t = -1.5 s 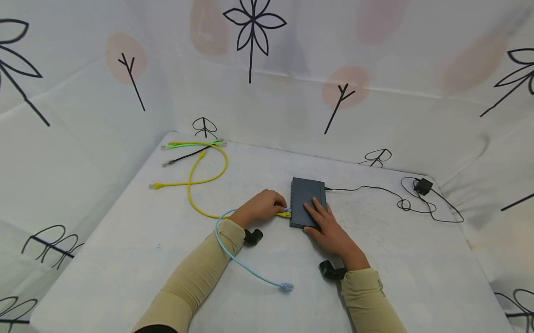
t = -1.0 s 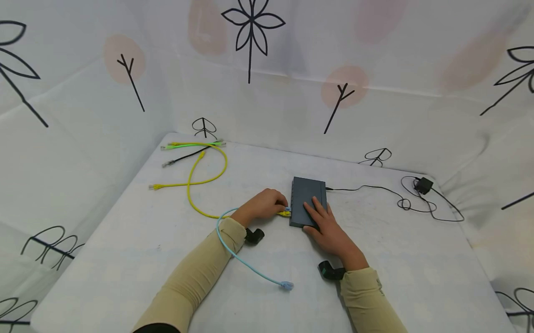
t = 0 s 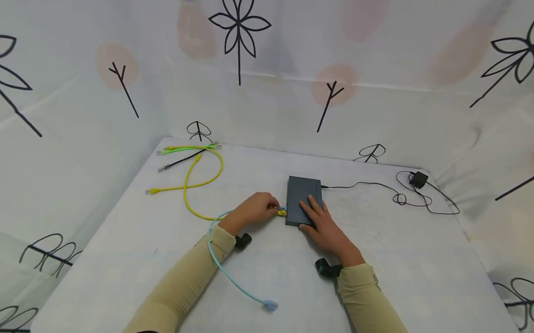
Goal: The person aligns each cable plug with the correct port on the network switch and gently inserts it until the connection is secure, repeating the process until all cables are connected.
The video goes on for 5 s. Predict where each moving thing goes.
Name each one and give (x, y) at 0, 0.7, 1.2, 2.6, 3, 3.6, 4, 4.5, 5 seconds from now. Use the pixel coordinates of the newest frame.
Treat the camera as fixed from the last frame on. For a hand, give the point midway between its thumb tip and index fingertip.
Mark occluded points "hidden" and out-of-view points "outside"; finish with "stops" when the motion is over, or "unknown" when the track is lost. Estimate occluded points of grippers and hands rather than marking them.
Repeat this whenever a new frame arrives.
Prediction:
light blue ethernet cable: (208, 240) (185, 230) (185, 208) (220, 189) (214, 208) (206, 234) stops
yellow ethernet cable: (219, 173) (219, 173) (219, 173) (219, 173) (219, 173) (219, 173) (219, 174) (219, 174) (214, 183)
left hand: (286, 210) (260, 253) (233, 231) (179, 157) unknown

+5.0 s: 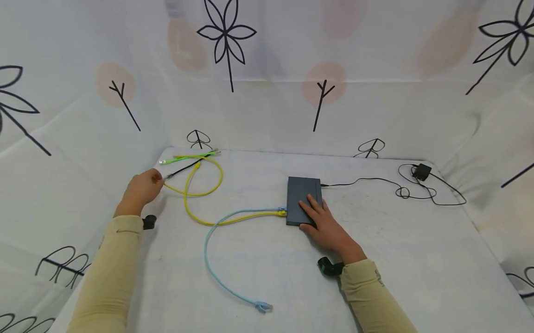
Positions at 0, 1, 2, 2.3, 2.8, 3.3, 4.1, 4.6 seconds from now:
yellow ethernet cable: (214, 189) (206, 192) (164, 189) (144, 183) (137, 171) (156, 188) (178, 204) (184, 202)
left hand: (167, 182) (158, 152) (159, 122) (171, 120) (206, 143) (236, 163) (270, 190) (277, 198)

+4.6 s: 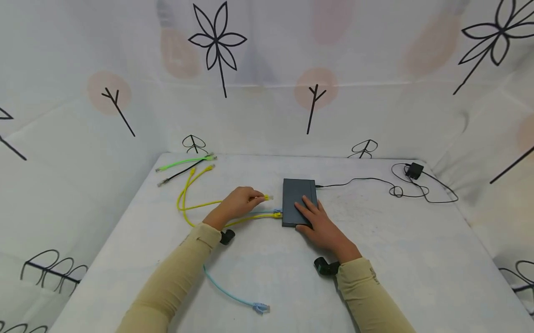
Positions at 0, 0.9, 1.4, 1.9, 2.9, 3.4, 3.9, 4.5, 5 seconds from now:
yellow ethernet cable: (179, 208) (182, 209) (182, 208) (185, 208) (187, 208) (188, 206) stops
left hand: (272, 201) (279, 206) (281, 207) (284, 208) (286, 206) (287, 205) (288, 205) (287, 208) (282, 209)

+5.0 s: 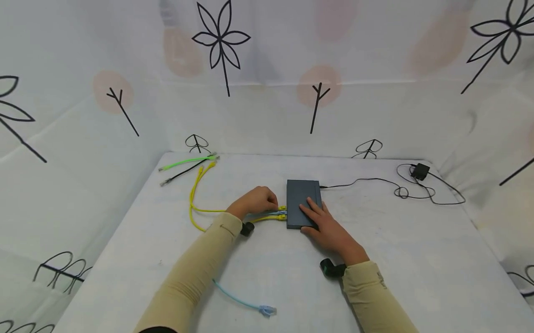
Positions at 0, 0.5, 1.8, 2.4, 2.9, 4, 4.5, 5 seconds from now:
left hand: (286, 210) (286, 210) (272, 210) (251, 206) (233, 191) (200, 170) (190, 174) (183, 178)

